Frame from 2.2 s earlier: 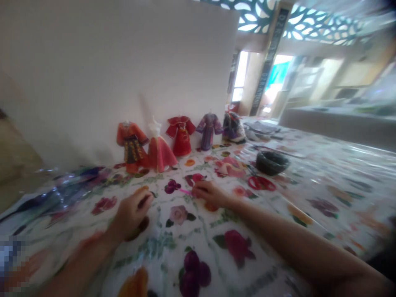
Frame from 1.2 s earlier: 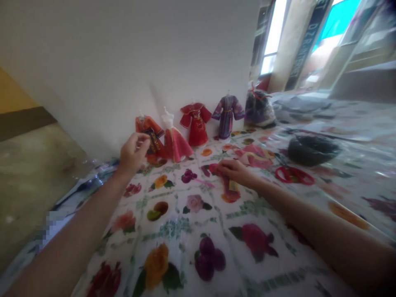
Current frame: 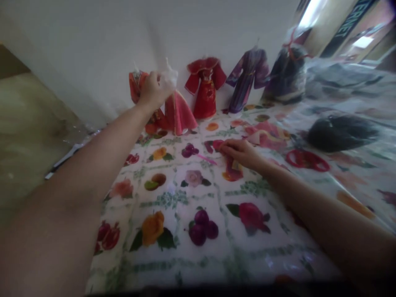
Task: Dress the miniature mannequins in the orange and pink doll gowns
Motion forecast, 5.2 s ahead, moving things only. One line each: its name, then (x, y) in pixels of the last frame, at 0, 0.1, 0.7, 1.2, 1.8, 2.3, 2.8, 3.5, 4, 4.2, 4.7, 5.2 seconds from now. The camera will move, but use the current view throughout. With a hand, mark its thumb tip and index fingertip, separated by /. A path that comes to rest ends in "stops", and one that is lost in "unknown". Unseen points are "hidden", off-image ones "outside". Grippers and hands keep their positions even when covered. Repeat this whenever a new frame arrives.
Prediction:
thin pink craft tool: (207, 159) (207, 159) (207, 159) (207, 159) (207, 159) (205, 156) (212, 148) stops
left hand: (176, 83)/(165, 77) (174, 83)/(163, 75) (163, 175)/(165, 164) (188, 235)/(193, 197) (187, 186)/(188, 169) (191, 163)/(189, 148) (191, 168)/(185, 153) (168, 160)/(170, 160) (189, 183)/(187, 163) (182, 179)/(179, 160) (163, 182)/(167, 171) (171, 173)/(176, 162)
right hand: (221, 147)/(221, 153) (221, 147)/(221, 152) (218, 149)/(220, 154) (217, 151)/(219, 156) (213, 158)/(214, 158) (213, 160)/(218, 162) (219, 154)/(223, 155) stops

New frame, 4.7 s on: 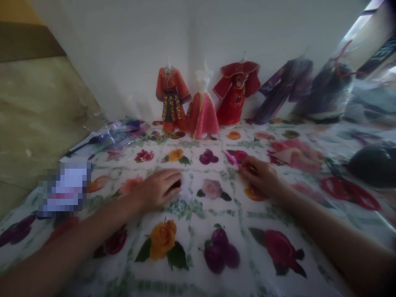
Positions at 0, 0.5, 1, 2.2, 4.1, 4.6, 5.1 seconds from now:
left hand: (179, 188)/(183, 176) (187, 179)/(193, 168) (182, 169)/(188, 164) (165, 161)/(165, 162) (158, 179)/(153, 164) (161, 176)/(160, 165) (155, 171)/(159, 165)

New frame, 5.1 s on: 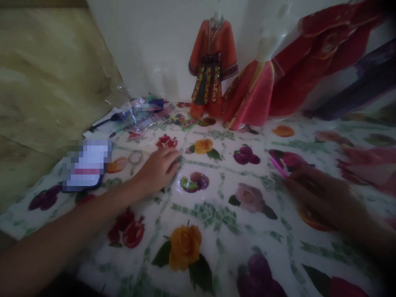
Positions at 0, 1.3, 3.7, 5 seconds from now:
left hand: (179, 162)/(183, 155) (213, 161)/(212, 161) (184, 157)/(189, 154) (198, 155)/(206, 155)

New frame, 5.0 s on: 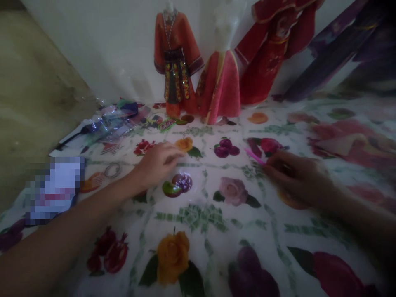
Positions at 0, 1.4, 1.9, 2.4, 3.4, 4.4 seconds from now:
left hand: (177, 157)/(186, 155) (162, 170)/(161, 155) (166, 168)/(167, 151) (172, 173)/(172, 151) (167, 151)/(165, 152) (168, 154)/(158, 150)

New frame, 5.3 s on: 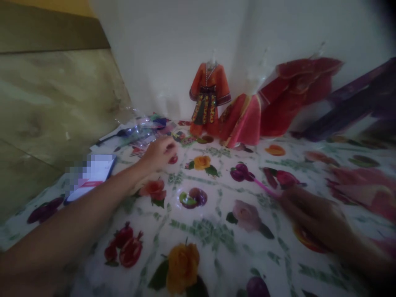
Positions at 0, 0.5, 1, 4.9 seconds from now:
white mannequin with pink skirt: (246, 111) (246, 111) (246, 111) (301, 202)
thin pink craft tool: (266, 189) (265, 189) hidden (309, 195)
left hand: (179, 149)/(175, 151) (173, 143)/(171, 147) (138, 146)/(145, 160) unknown

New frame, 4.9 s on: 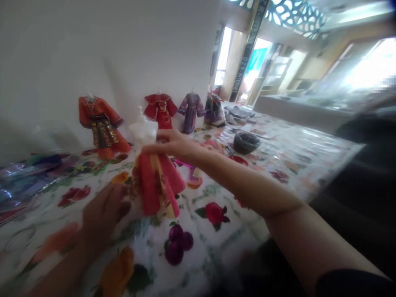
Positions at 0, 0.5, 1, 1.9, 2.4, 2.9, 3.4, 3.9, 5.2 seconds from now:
white mannequin with pink skirt: (153, 167) (154, 168) (140, 170) (137, 173) stops
sheer pale pink fabric piece: hidden hidden hidden (203, 159) (208, 152) (210, 163) (209, 180) (217, 169) (211, 167)
right hand: (141, 146)/(148, 148) (146, 158)/(152, 156) (128, 161)/(134, 154) (205, 163)/(206, 164) (212, 147)/(214, 147) (220, 153)/(221, 153) (226, 177)/(226, 178) (209, 148)/(205, 144) (219, 154)/(205, 147)

